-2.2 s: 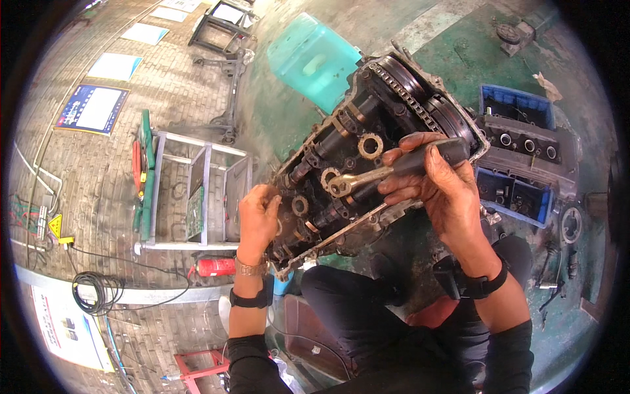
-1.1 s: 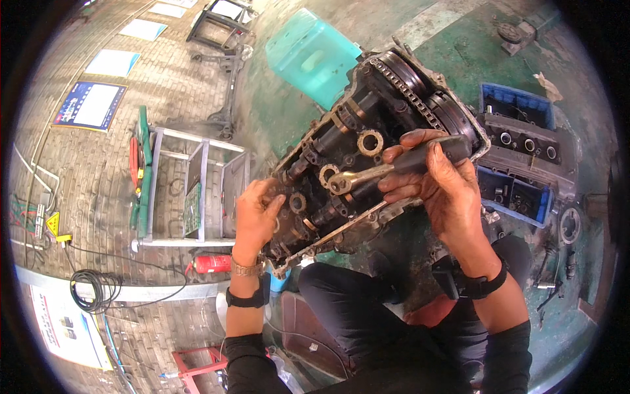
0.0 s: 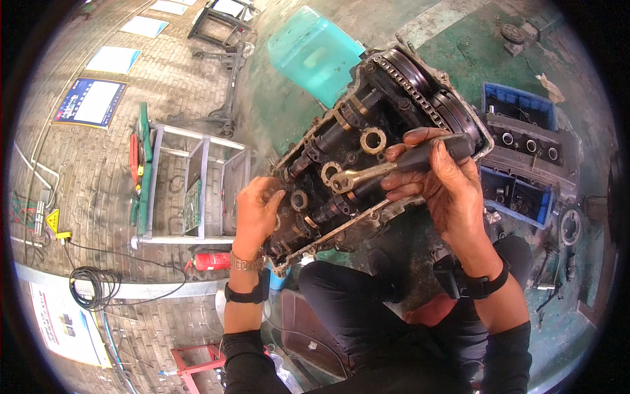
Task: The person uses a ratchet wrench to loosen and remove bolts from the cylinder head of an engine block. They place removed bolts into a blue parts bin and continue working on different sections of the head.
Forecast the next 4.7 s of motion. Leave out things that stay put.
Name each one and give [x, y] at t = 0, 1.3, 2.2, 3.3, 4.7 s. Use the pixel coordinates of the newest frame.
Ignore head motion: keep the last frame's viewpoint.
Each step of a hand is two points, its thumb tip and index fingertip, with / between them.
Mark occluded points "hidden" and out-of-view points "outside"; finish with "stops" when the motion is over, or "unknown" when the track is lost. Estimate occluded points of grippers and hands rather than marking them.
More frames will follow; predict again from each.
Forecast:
ratchet wrench with black handle: [397, 165] [398, 165] [417, 180] [557, 241] [605, 181]
left hand: [280, 193]/[275, 185] [275, 184]/[269, 189] [287, 199]/[282, 184] [317, 203]/[315, 175] [261, 201]/[263, 194]
right hand: [440, 139]/[408, 137] [440, 137]/[409, 135] [456, 148]/[431, 156] [546, 231]/[547, 233] unknown

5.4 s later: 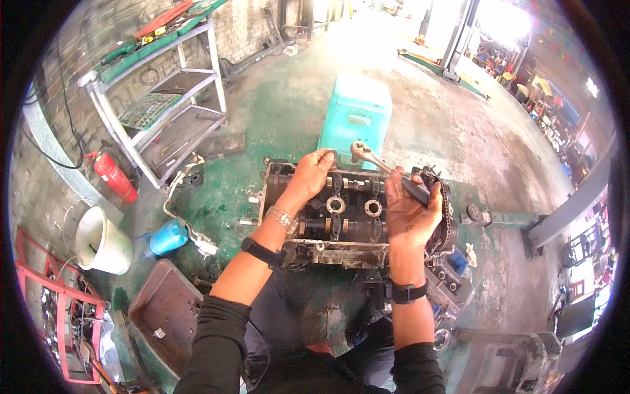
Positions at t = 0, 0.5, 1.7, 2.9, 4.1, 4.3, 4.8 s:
ratchet wrench with black handle: [394, 174] [369, 187] [357, 203] [369, 204] [369, 201] [372, 203] [378, 198]
left hand: [333, 153]/[335, 153] [342, 155]/[342, 157] [342, 160]/[343, 162] [359, 157]/[344, 167] [361, 157]/[349, 167] [364, 164]/[348, 173] [356, 166]/[350, 163]
right hand: [441, 184]/[417, 176] [409, 199]/[388, 191] [353, 225]/[361, 208] [372, 218]/[375, 204] [371, 216]/[375, 199] [372, 213]/[377, 198] [365, 214]/[379, 195]

